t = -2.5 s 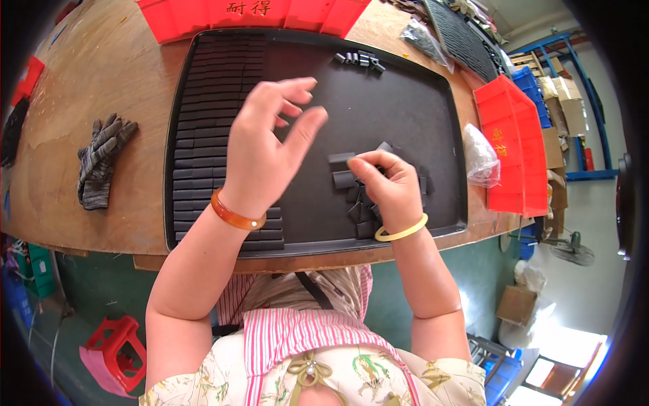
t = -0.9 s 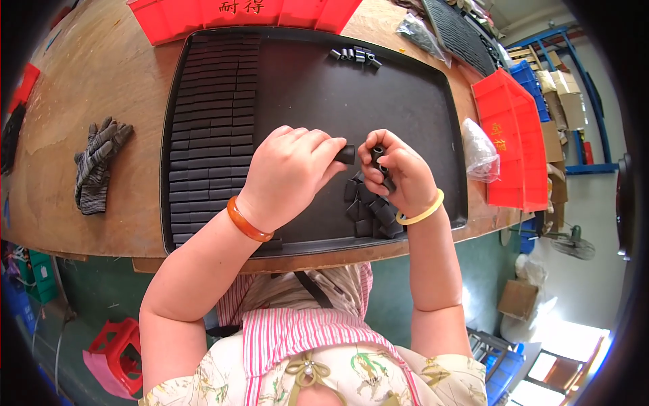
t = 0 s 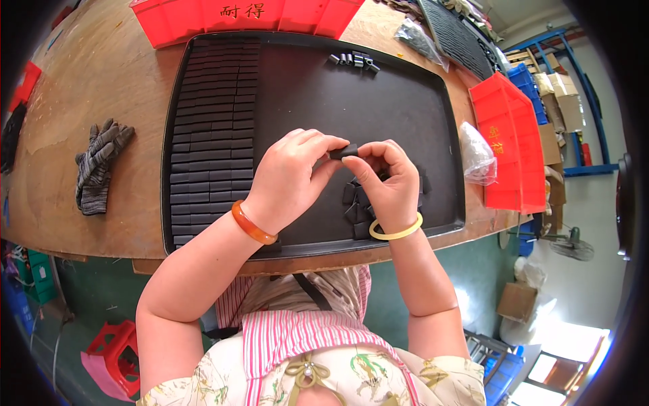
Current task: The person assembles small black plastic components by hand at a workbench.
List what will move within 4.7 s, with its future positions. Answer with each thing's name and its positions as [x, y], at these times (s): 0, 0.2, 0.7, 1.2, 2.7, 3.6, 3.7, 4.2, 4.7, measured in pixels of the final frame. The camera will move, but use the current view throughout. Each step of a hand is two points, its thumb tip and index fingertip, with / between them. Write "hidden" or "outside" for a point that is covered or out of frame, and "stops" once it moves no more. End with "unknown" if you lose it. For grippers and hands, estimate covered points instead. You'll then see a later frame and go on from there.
black plastic sleeve: [344, 151] [342, 149] [266, 184] hidden hidden hidden hidden [267, 184] [267, 184]
black plastic sleeve: hidden hidden hidden [367, 179] [339, 157] [337, 159] [341, 152] [266, 174] [264, 171]
left hand: [333, 164]/[341, 145] [332, 154]/[337, 122] [270, 91]/[252, 61] [282, 104]/[276, 74] [337, 168]/[343, 150] [335, 169]/[345, 143] [332, 157]/[339, 123] [259, 87]/[248, 61] [266, 97]/[256, 69]
right hand: [349, 159]/[359, 156] [349, 160]/[354, 156] [275, 181]/[285, 181] [359, 185]/[377, 171] [375, 156]/[365, 152] [345, 160]/[354, 161] [347, 159]/[352, 161] [275, 171]/[284, 175] [388, 179]/[407, 159]

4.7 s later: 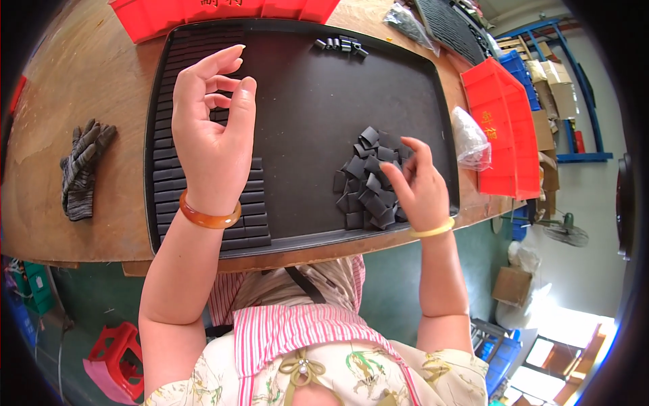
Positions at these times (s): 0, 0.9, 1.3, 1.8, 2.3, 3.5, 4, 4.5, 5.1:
handful of black plastic sleeves: hidden hidden [350, 163] [368, 144] [300, 157] [306, 155] stops
pile of black plastic sleeves: [372, 181] [346, 167] [350, 181] stops
small dark gray cylinder: hidden hidden hidden hidden hidden hidden hidden [380, 147] [362, 146]
left hand: [251, 83]/[240, 55] [279, 105]/[281, 76] [280, 105]/[287, 84] [321, 128]/[335, 118] [291, 115]/[320, 123] [337, 155]/[343, 142] [337, 166]/[351, 133] [333, 166]/[333, 151] [333, 164]/[330, 152]
right hand: [382, 166]/[401, 146] [324, 185]/[358, 154] [340, 166]/[354, 157] [348, 148]/[347, 141] [313, 157]/[348, 123] [357, 140]/[350, 145] [360, 147]/[363, 152] [388, 139]/[388, 128] [365, 151]/[368, 138]

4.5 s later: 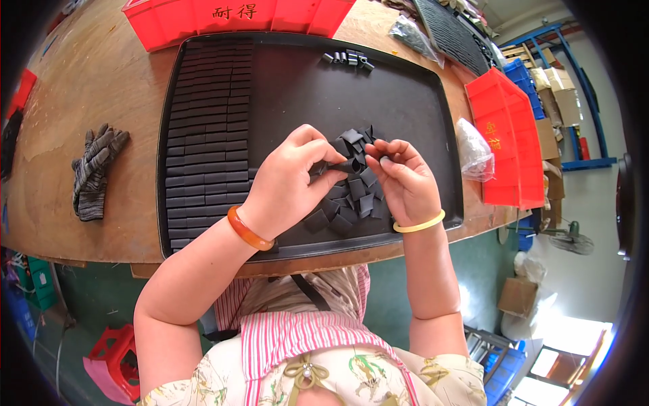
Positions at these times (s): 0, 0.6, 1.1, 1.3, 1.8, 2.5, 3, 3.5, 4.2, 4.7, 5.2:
black plastic sleeve: [342, 166] [344, 164] [344, 159] [346, 150] [259, 163] hidden hidden hidden hidden hidden hidden
black plastic sleeve: hidden hidden hidden hidden hidden [294, 141] [331, 135] [324, 135] [337, 144] [346, 159] [345, 160]
handful of black plastic sleeves: [317, 170] [317, 167] [316, 167] [284, 138] [233, 112] [285, 154] [291, 139] [292, 150] [297, 153] [307, 157] [306, 160]
small dark gray cylinder: [383, 158] [366, 158] hidden hidden hidden hidden hidden hidden hidden hidden hidden
left hand: [337, 177]/[338, 163] [338, 175]/[335, 164] [332, 170]/[333, 151] [317, 134]/[314, 120] [224, 70]/[256, 78] [284, 93]/[316, 121] [317, 138]/[318, 123] [317, 151]/[318, 126] [332, 164]/[335, 137] [337, 174]/[343, 150] [337, 173]/[341, 152]
right hand: [391, 151]/[391, 141] [368, 162]/[372, 150] [347, 168]/[357, 159] [351, 160]/[353, 157] [269, 164]/[280, 167] [294, 141]/[301, 132] [339, 132]/[346, 130] [347, 125]/[350, 120] [354, 160]/[351, 139] [362, 144]/[340, 132] [364, 148]/[341, 135]

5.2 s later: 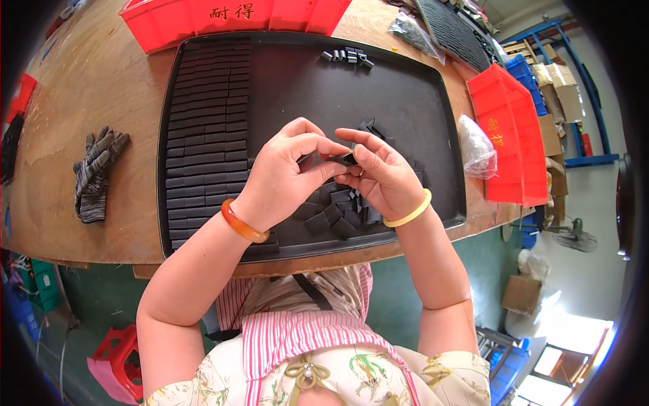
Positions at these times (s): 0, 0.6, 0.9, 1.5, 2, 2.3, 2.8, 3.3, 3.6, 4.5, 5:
left hand: [336, 172]/[340, 150] [336, 172]/[344, 147] [333, 163]/[338, 145] [334, 171]/[348, 140] [333, 169]/[348, 141] [334, 170]/[348, 147] stops
right hand: [363, 146]/[340, 133] [360, 151]/[342, 135] [361, 152]/[344, 137] [360, 153]/[344, 137] [360, 152]/[344, 139] [360, 155]/[347, 143] [361, 156]/[347, 145] [369, 154]/[353, 142] [362, 162]/[349, 146] [364, 157]/[349, 144] unknown

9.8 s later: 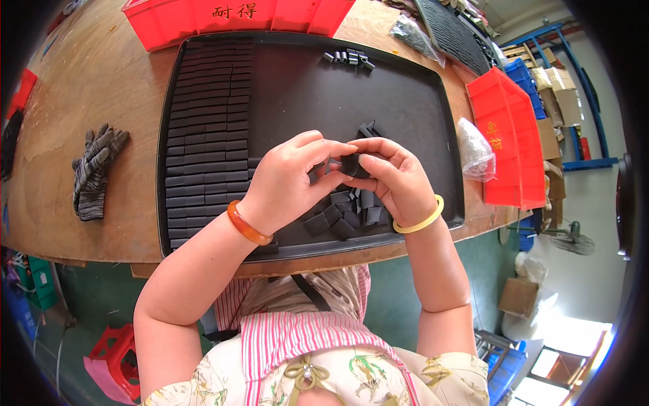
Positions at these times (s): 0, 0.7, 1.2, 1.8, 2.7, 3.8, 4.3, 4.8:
handful of black plastic sleeves: [315, 172] [316, 172] hidden hidden hidden [308, 160] [310, 167] [314, 172]
left hand: [336, 176]/[352, 150] [336, 175]/[352, 151] [343, 180]/[351, 149] [339, 172]/[344, 151] [337, 177]/[350, 146] [338, 170]/[336, 163] [341, 174]/[337, 167] [341, 177]/[340, 167]
right hand: [365, 157]/[350, 144] [363, 161]/[349, 145] [358, 160]/[351, 143] [360, 158]/[364, 141] [359, 163]/[362, 144] [360, 167]/[357, 153] [370, 87]/[384, 74] [371, 60]/[375, 56]

